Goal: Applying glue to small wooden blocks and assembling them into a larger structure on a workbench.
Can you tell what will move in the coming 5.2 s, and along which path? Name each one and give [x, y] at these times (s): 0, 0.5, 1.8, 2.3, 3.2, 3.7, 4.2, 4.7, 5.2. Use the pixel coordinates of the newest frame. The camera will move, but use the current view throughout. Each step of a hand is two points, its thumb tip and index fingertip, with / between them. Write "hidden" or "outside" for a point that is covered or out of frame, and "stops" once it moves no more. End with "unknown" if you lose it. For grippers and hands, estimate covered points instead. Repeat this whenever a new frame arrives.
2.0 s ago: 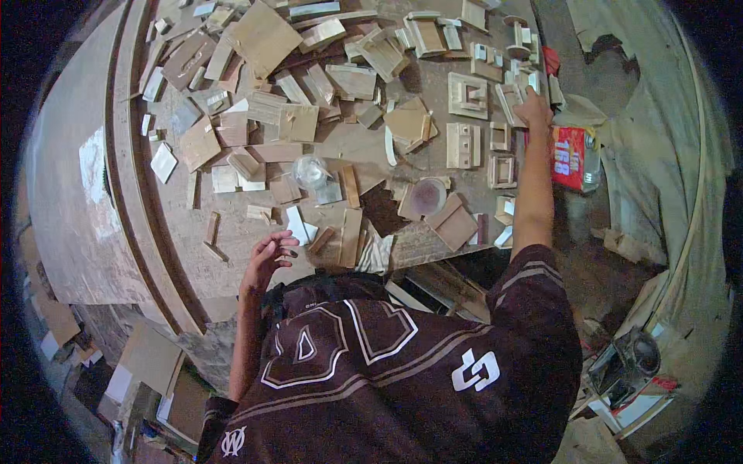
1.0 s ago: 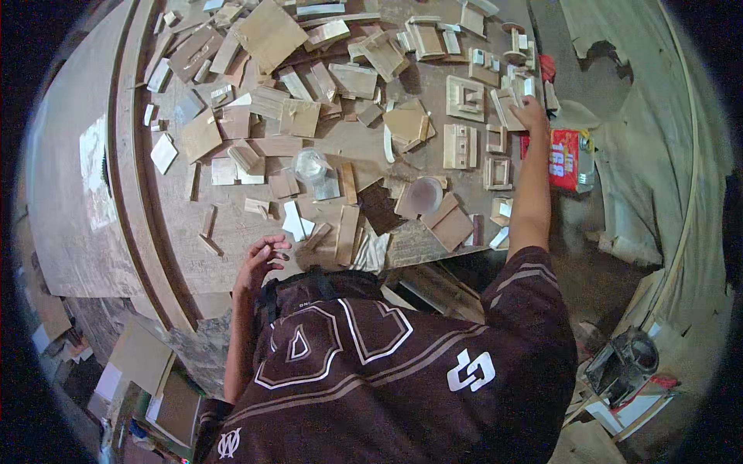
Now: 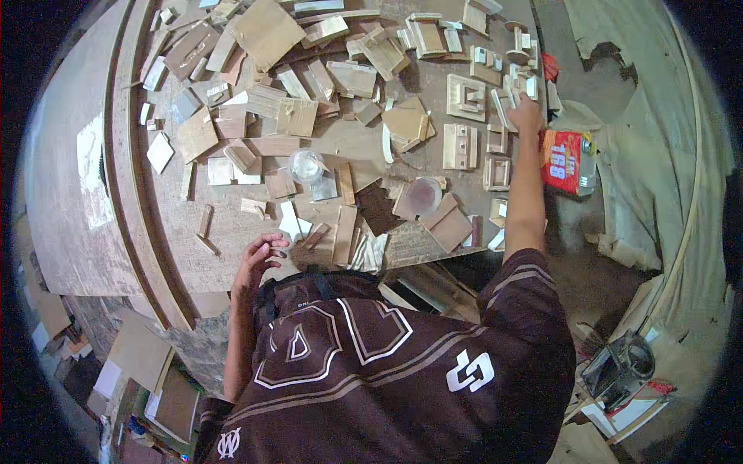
small wooden panel assembly with ridged ends: [507, 109] [508, 107] [514, 108] [516, 114] [522, 138] [523, 138] [526, 142] [525, 147] [526, 151]
right hand: [511, 107]/[521, 95] [505, 105]/[525, 97] [513, 105]/[529, 99] [519, 113]/[532, 114] [523, 141]/[535, 145] [525, 139]/[538, 148] [528, 143]/[539, 152] [526, 149]/[538, 156] [534, 156]/[544, 162]

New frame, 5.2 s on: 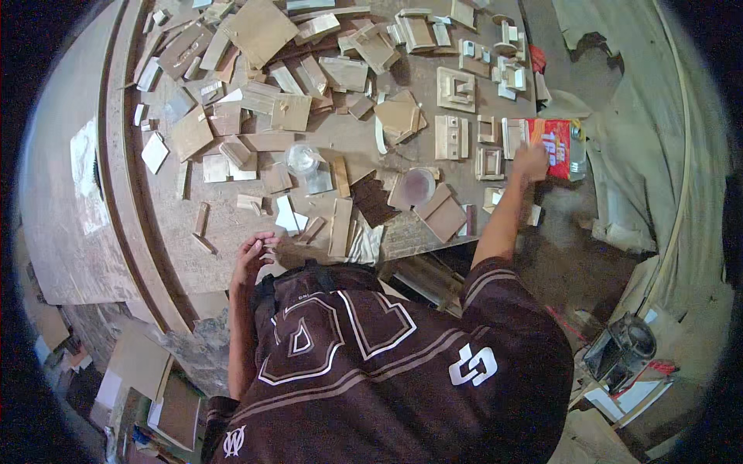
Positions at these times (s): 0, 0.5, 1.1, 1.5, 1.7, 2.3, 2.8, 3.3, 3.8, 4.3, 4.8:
square wooden panel with edge trim: [190, 132] [190, 132] [190, 132] [190, 132] [190, 132] [190, 132] [189, 132] [173, 115] [217, 208] [247, 242] [245, 242]
short wooden stick: [204, 244] [204, 244] [204, 244] [204, 244] [204, 244] [204, 230] [186, 193] [177, 183] stops
flat narrow wooden slat: [182, 180] [182, 180] [182, 180] [182, 180] [182, 180] [182, 180] [182, 180] [166, 160] [149, 154] [142, 164] [142, 164]
left hand: [261, 242]/[271, 235] [268, 244]/[271, 247] [270, 265]/[272, 266] [249, 271]/[251, 274] [227, 262]/[231, 265] [213, 231]/[205, 230] [193, 191]/[185, 189] [175, 164]/[166, 160] [197, 148]/[197, 141] [241, 227]/[235, 214] [241, 223]/[231, 203]
right hand: [524, 145]/[535, 150] [483, 186]/[484, 186] [390, 221]/[388, 221] [318, 241]/[331, 254] [305, 233]/[311, 238] [222, 205]/[235, 188] [207, 146]/[192, 114] [196, 118]/[203, 109] [245, 194]/[251, 196] [268, 239]/[280, 237] [256, 156]/[260, 141]

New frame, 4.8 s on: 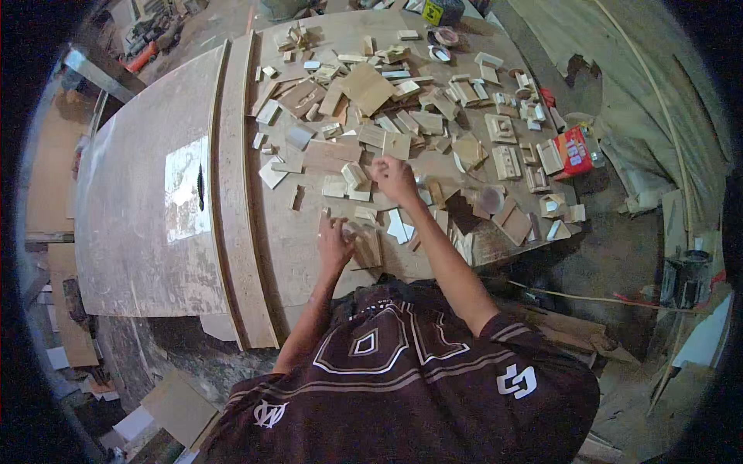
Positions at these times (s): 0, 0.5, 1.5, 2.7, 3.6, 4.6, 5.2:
pale wooden moulding strip: [371, 135] [371, 135] [371, 135] [349, 133] [382, 251] [385, 247] [389, 247]
small stepped wooden block: [354, 175] [350, 167] [294, 151] [278, 153] stops
square wooden board with small peg: [396, 145] [390, 141] [379, 135] [369, 133] stops
left hand: [354, 236]/[347, 218] [372, 182]/[362, 156] [326, 162]/[308, 141] [344, 203]/[336, 196] [361, 274]/[350, 237] [365, 277]/[351, 240] [353, 252]/[347, 251]
right hand: [378, 172]/[379, 163] [384, 148]/[386, 121] [390, 130]/[389, 122] [377, 143]/[386, 123] [388, 258]/[395, 247] [389, 250]/[390, 237] [392, 246]/[394, 237]

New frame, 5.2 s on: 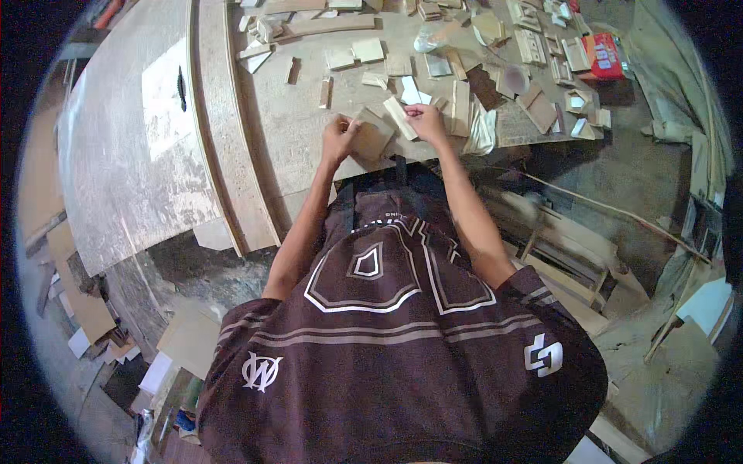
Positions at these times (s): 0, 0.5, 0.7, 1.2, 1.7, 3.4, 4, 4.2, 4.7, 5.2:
square wooden panel with edge trim: [370, 135] [353, 124] [357, 125] [372, 132] [387, 137] [377, 63] [384, 54] [387, 53] [396, 50] [408, 41]
pale wooden moulding strip: [401, 118] [398, 127] [398, 126] [411, 105] [410, 99] [407, 85] [407, 86] [406, 86] [409, 85] [406, 95]
left hand: [359, 125]/[352, 126] [336, 123]/[333, 119] [340, 125]/[336, 120] [353, 122]/[353, 118] [356, 126]/[360, 120] [358, 96]/[343, 88] [361, 88]/[347, 79] [364, 88]/[349, 77] [372, 83]/[353, 71] [391, 76]/[366, 57]
right hand: [404, 119]/[405, 110] [402, 128]/[404, 118] [403, 127]/[405, 121] [418, 106]/[414, 101] [414, 102]/[414, 98] [414, 87]/[413, 82] [415, 86]/[413, 82] [415, 87]/[413, 83] [416, 88]/[413, 83] [418, 89]/[405, 87]

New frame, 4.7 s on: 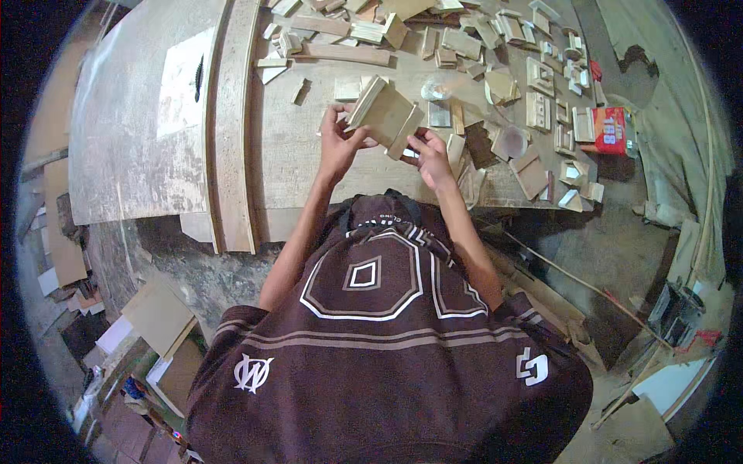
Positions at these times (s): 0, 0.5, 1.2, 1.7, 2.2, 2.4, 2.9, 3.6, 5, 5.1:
square wooden panel with edge trim: [382, 111] [389, 109] [389, 123] [386, 123] [378, 123] [378, 124] [376, 119] [383, 119] [398, 107] [400, 107]
pale wooden moulding strip: [405, 132] [400, 142] [395, 152] [403, 139] [399, 134] [400, 136] [399, 136] [430, 126] [409, 144] [409, 146]
left hand: [367, 127]/[353, 111] [384, 125]/[366, 101] [377, 140]/[368, 105] [371, 140]/[365, 105] [360, 140]/[353, 106] [360, 141]/[352, 106] [362, 133]/[348, 99] [375, 129]/[361, 109] [407, 118]/[388, 74] [411, 122]/[391, 74]
right hand: [410, 137]/[410, 131] [412, 138]/[401, 133] [413, 143]/[400, 131] [411, 145]/[405, 131] [406, 139]/[401, 127] [408, 139]/[403, 128] [407, 143]/[400, 127] [409, 137]/[409, 127] [428, 121]/[404, 125] [429, 121]/[401, 123]

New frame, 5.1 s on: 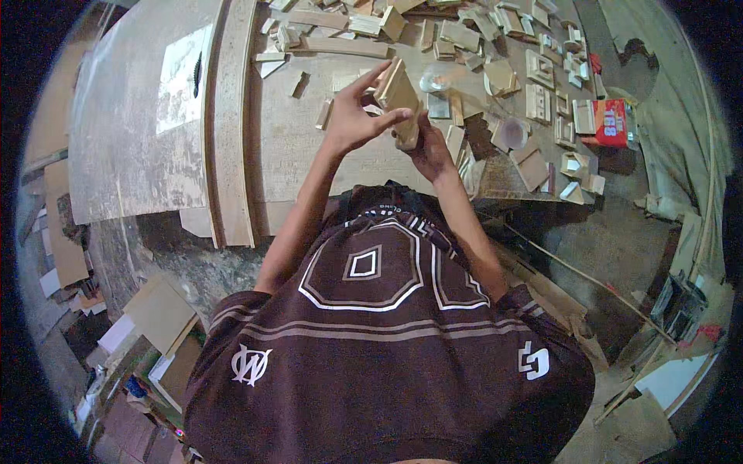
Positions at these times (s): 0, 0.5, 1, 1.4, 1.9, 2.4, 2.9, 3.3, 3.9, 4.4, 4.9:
square wooden panel with edge trim: [398, 96] [395, 93] [394, 95] [395, 98] [371, 120] [332, 142] [346, 152] [348, 152] [343, 151] [343, 151] [348, 145]
pale wooden moulding strip: [407, 136] [407, 138] [405, 138] [400, 139] [385, 142] [379, 100] [398, 45] stops
notched pale two-panel wooden piece: [351, 79] [351, 79] [351, 79] [351, 79] [351, 79] [351, 79] [351, 79] [351, 78] [348, 101] [362, 139] [385, 169]
left hand: [409, 111]/[389, 64] [409, 124]/[379, 64] [410, 121]/[375, 67] [410, 125]/[381, 71] [365, 131]/[362, 105] [321, 150]/[320, 139] [338, 154]/[339, 144] [335, 152]/[330, 141] [318, 99]/[330, 105] [329, 118]/[339, 124] [335, 152]/[340, 121]
right hand: [428, 111]/[400, 114] [426, 111]/[395, 116] [423, 112]/[392, 120] [419, 114]/[389, 121] [379, 136]/[369, 135] [382, 100]/[378, 105] [372, 85]/[378, 65] [367, 91]/[365, 66] [354, 112]/[358, 83] [375, 135]/[378, 128] [384, 185]/[390, 176]

